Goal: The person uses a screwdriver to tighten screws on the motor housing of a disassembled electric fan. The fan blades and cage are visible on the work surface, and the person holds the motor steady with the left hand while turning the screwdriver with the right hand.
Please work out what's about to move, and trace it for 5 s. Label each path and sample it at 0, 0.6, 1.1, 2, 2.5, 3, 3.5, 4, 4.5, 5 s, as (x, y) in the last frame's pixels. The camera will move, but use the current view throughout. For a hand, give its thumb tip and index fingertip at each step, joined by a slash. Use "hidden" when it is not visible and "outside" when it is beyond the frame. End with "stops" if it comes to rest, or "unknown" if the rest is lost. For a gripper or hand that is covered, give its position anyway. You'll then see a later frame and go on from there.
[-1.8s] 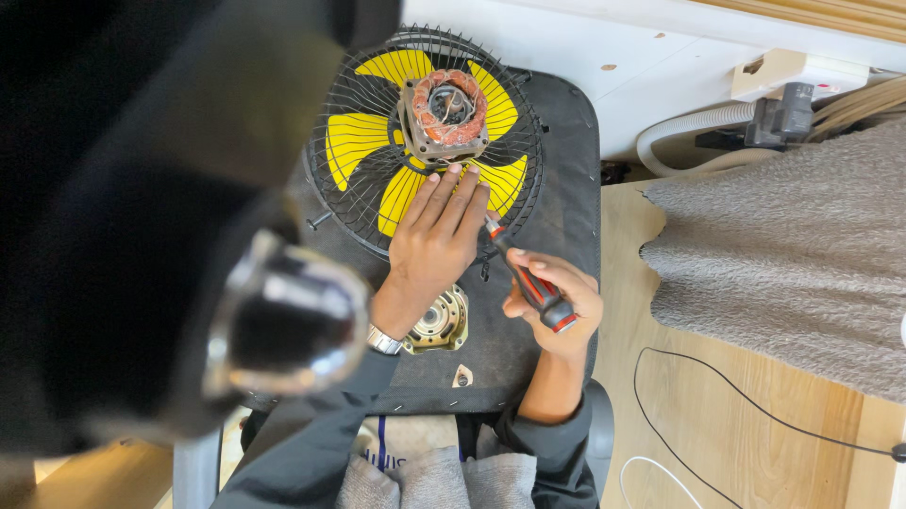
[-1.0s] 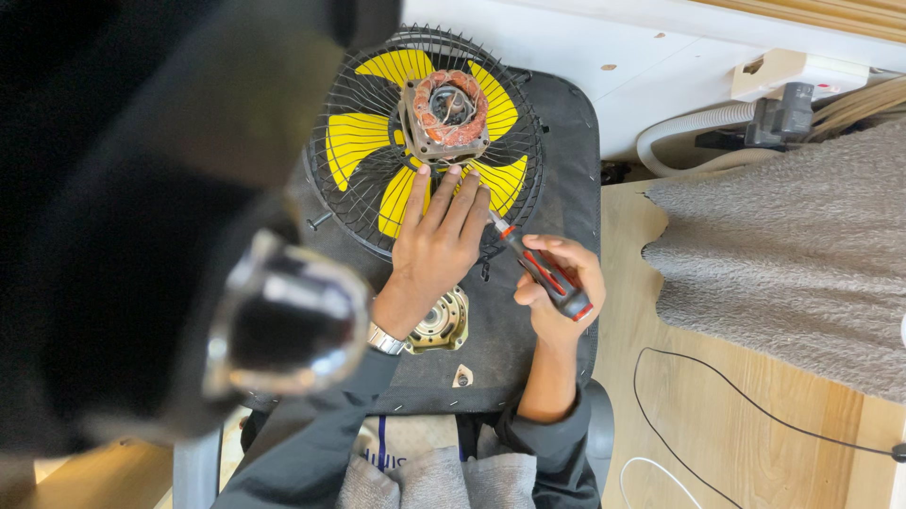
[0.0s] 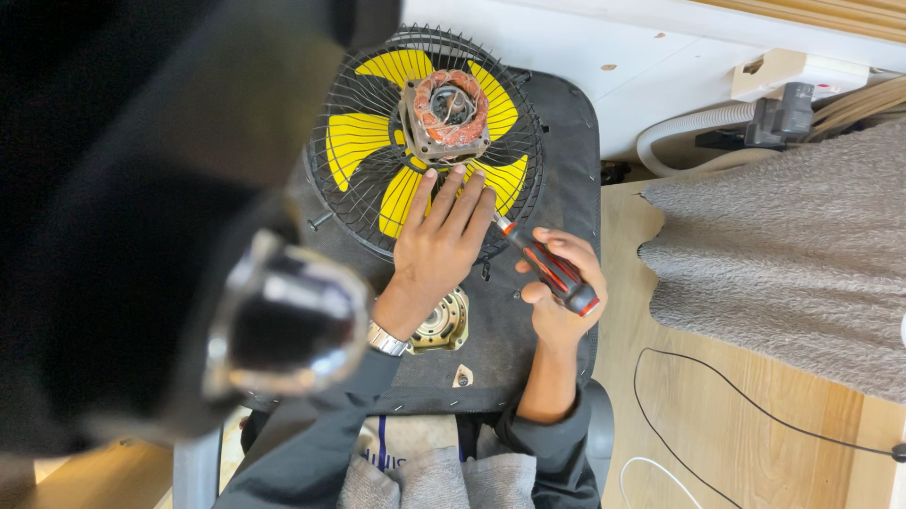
right hand: (527, 292)/(554, 244) (517, 287)/(554, 250) (519, 297)/(558, 252) (537, 292)/(562, 244) (512, 303)/(544, 249) (510, 299)/(545, 246) (507, 305)/(540, 253) (509, 294)/(547, 248) (505, 305)/(541, 252) (515, 300)/(555, 236)

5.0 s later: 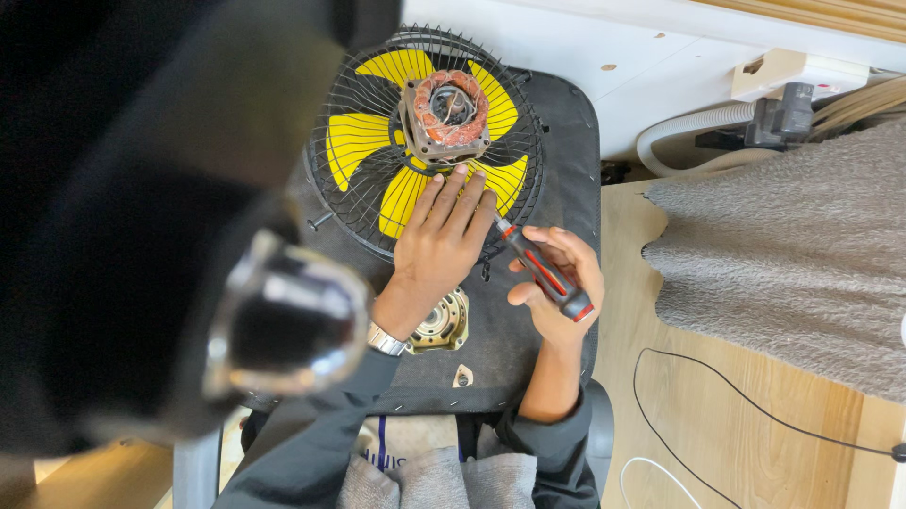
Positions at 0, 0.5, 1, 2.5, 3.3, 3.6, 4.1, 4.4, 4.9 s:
red and black screwdriver: (538, 262) (537, 263) (544, 261) (538, 260) (548, 250) (588, 248) (560, 209) (548, 201) (542, 230)
left hand: (481, 218)/(485, 192) (483, 221)/(489, 191) (483, 219)/(488, 193) (479, 216)/(482, 189) (493, 213)/(486, 183) (508, 237)/(485, 182) (471, 253)/(470, 204) (468, 252)/(470, 212) (406, 237)/(435, 207)
right hand: (515, 300)/(555, 236) (512, 292)/(545, 243) (523, 289)/(557, 242) (511, 286)/(548, 246) (538, 267)/(567, 238) (643, 251)/(620, 229) (583, 190)/(574, 183) (569, 181)/(552, 172) (580, 227)/(563, 223)

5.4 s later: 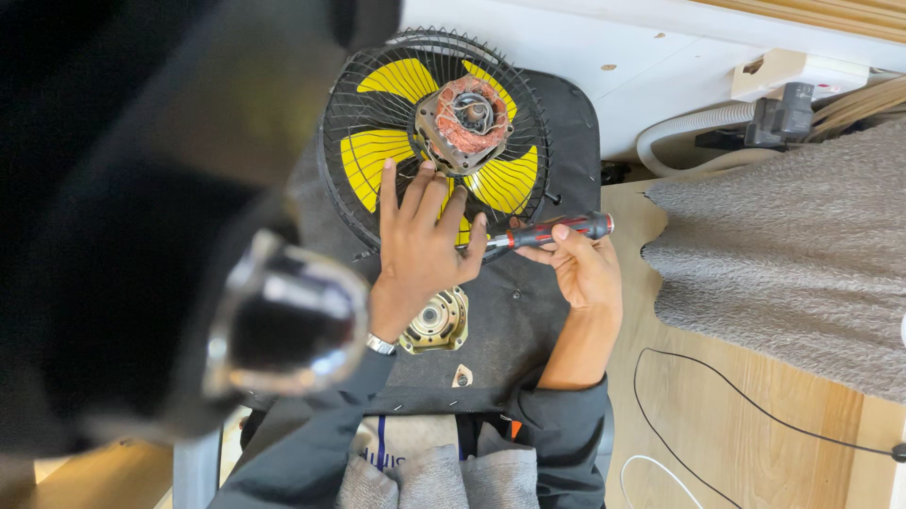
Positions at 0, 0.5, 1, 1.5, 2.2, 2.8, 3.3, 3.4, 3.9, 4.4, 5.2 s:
red and black screwdriver: (538, 233) (502, 229) (560, 246) (567, 232) (548, 251) (554, 247) (541, 250) (543, 249) (554, 237) (559, 243) (543, 250)
left hand: (480, 218)/(461, 189) (438, 171)/(433, 174) (472, 233)/(478, 208) (485, 214)/(475, 185) (473, 206)/(477, 180) (473, 208)/(480, 185) (475, 212)/(485, 187) (475, 212)/(484, 187) (474, 212)/(488, 188) (491, 210)/(491, 186) (477, 214)/(476, 189)
right hand: (558, 228)/(552, 224) (526, 236)/(508, 231) (614, 254)/(576, 222) (604, 266)/(612, 214) (535, 273)/(581, 235) (544, 275)/(590, 232) (516, 267)/(558, 234) (529, 266)/(567, 234) (547, 262)/(578, 221) (536, 255)/(580, 232) (521, 264)/(556, 232)

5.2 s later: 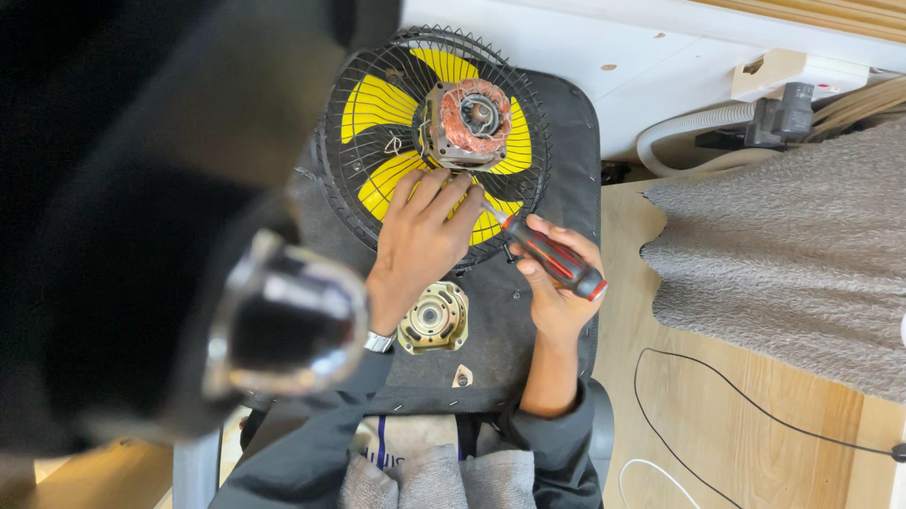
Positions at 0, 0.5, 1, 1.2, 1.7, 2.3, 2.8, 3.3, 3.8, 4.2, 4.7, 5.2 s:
left hand: (477, 214)/(476, 190) (475, 218)/(485, 192) (482, 221)/(489, 195) (478, 225)/(488, 196) (491, 224)/(498, 197) (478, 222)/(491, 195) stops
right hand: (521, 264)/(557, 232) (528, 262)/(567, 230) (526, 264)/(567, 230) (531, 273)/(567, 230) (538, 275)/(578, 236) (532, 274)/(570, 236) (538, 277)/(577, 238) (536, 277)/(570, 235) (530, 283)/(557, 248) (528, 294)/(562, 254) (522, 289)/(560, 255) (531, 280)/(559, 246)

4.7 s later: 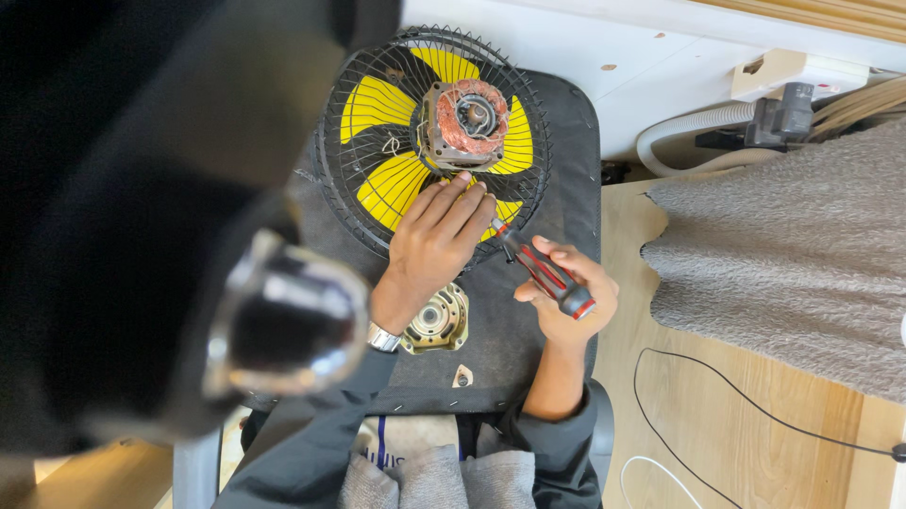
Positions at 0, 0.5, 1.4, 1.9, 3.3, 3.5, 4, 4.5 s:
red and black screwdriver: (535, 263) (542, 260) (542, 263) (536, 264) (546, 260) (553, 260) (556, 243) (565, 228)
right hand: (521, 289)/(559, 255) (531, 280)/(558, 246) (523, 296)/(564, 248) (526, 303)/(565, 263) (536, 296)/(567, 253) (547, 287)/(573, 251) (549, 266)/(577, 231) (573, 247)/(601, 213)

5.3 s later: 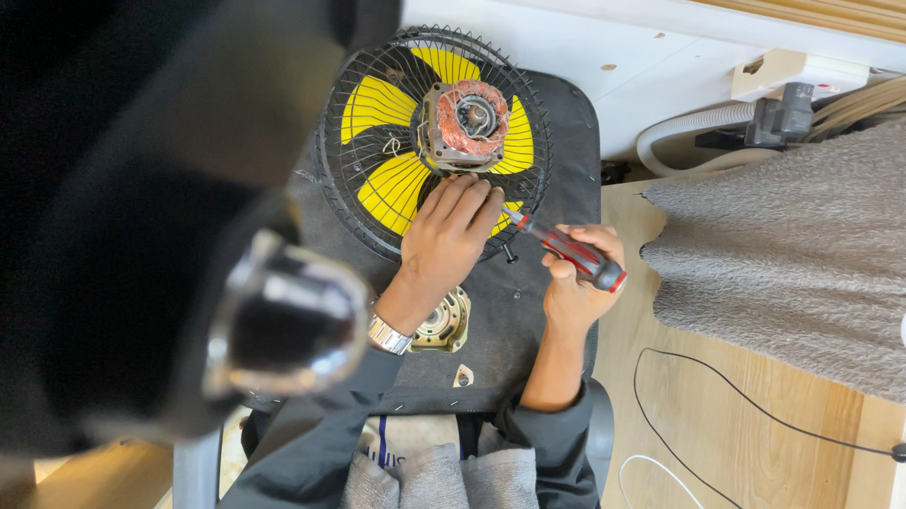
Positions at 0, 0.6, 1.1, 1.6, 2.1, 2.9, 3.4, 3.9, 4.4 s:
right hand: (553, 270)/(575, 234) (545, 262)/(585, 224) (555, 272)/(599, 222) (551, 274)/(590, 235) (534, 274)/(583, 231) (528, 273)/(575, 234) (534, 270)/(577, 238) (535, 266)/(583, 228) (535, 261)/(580, 227)

